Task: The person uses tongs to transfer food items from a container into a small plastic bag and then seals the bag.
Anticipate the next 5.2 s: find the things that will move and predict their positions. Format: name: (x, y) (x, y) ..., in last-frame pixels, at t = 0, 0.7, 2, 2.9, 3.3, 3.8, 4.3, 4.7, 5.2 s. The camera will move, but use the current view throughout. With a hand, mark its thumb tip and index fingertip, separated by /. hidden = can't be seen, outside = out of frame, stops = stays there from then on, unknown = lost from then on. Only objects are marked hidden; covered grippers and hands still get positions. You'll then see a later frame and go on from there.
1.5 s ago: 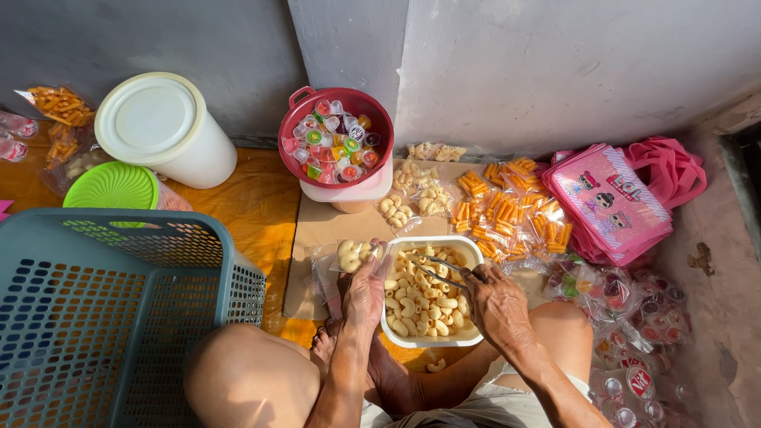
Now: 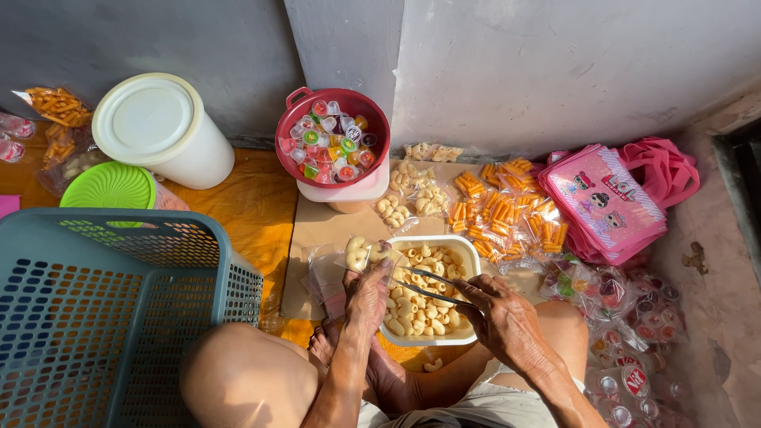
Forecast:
black metal tongs: (435, 287) (450, 301) (444, 290) (438, 298) (437, 294) (438, 298) (432, 297) (429, 300) (442, 300)
left hand: (389, 263)/(371, 242) (375, 258)/(376, 243) (380, 256)/(376, 239) (372, 259)/(369, 234) (376, 260)/(386, 240) (370, 255)/(380, 238) (379, 258)/(380, 246) (379, 261)/(375, 248) (385, 259)/(384, 242)
right hand: (460, 305)/(454, 281) (474, 320)/(465, 292) (468, 313)/(463, 288) (460, 315)/(453, 301) (460, 318)/(454, 290) (462, 319)/(457, 296) (459, 321)/(456, 295) (451, 325)/(448, 297) (468, 322)/(462, 302)

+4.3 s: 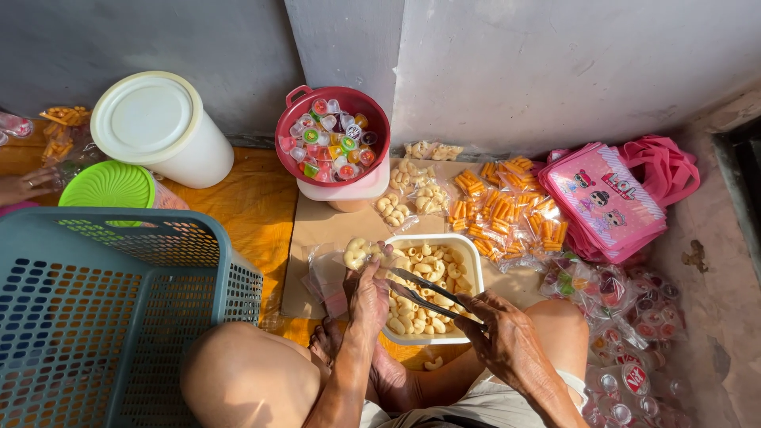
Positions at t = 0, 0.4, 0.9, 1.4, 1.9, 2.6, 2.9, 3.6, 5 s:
black metal tongs: (433, 296) (429, 299) (443, 299) (443, 297) (445, 295) (437, 281) (438, 285) stops
small clear plastic bag of macaroni snacks: (365, 256) (366, 256) (373, 252) (371, 252) (373, 252) (371, 256) (368, 259) (377, 257) (381, 258)
left hand: (379, 257)/(380, 244) (379, 259)/(375, 247) (386, 258)/(384, 241) (378, 255)/(376, 238) (379, 258)/(378, 245) (390, 262)/(382, 252) (387, 262)/(381, 251) (391, 264)/(385, 254) (398, 264)/(391, 252)
right hand: (459, 320)/(457, 294) (452, 324)/(449, 296) (468, 321)/(462, 301) (465, 318)/(458, 298) (468, 322)/(465, 296) (458, 312)/(459, 284) (458, 310)/(459, 288) (467, 304)/(464, 291) (472, 307)/(465, 282)

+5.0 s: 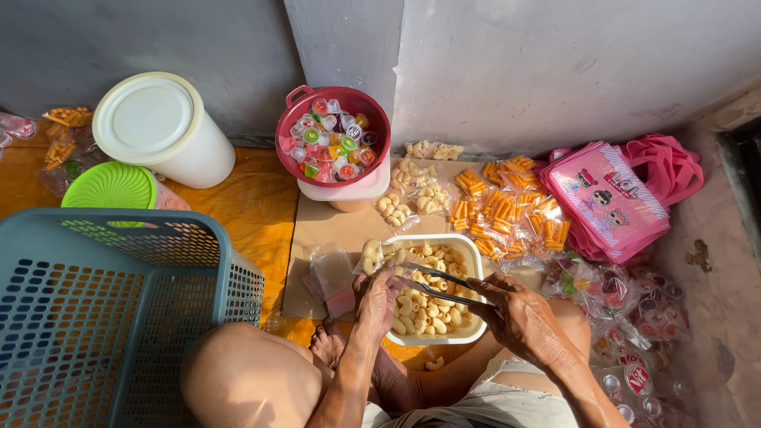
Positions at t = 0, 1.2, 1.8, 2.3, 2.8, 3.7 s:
right hand: (472, 305)/(465, 281) (482, 306)/(474, 296) (479, 307)/(472, 296) (469, 308)/(460, 296) stops

